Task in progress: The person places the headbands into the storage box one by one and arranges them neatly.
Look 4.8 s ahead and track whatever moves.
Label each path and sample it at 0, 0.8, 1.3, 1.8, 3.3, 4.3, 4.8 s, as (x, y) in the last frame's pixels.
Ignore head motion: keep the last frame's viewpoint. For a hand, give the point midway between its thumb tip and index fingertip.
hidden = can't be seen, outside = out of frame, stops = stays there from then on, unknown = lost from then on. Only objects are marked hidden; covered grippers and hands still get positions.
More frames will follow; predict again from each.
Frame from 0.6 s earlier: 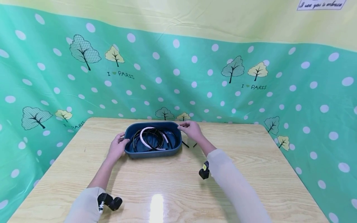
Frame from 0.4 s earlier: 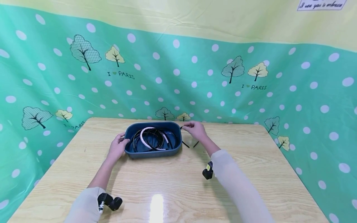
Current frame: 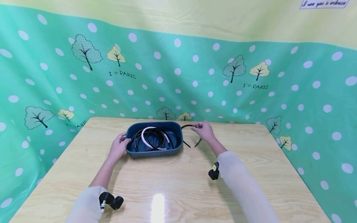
thin black headband: (191, 126) (191, 126) (191, 126) (191, 125) (194, 124) (198, 124) (200, 123)
right hand: (190, 127) (199, 130) (200, 133) (199, 135) (197, 143) (196, 141) (199, 140)

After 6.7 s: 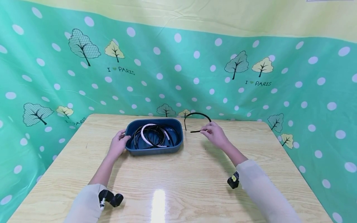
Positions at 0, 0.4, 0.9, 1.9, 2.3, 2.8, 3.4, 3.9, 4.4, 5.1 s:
thin black headband: (199, 114) (195, 113) (190, 114) (180, 116) (173, 118) (167, 120) (165, 124) stops
right hand: (199, 132) (196, 132) (191, 133) (180, 136) (174, 138) (167, 141) (166, 143) (164, 144) (165, 145) (166, 141)

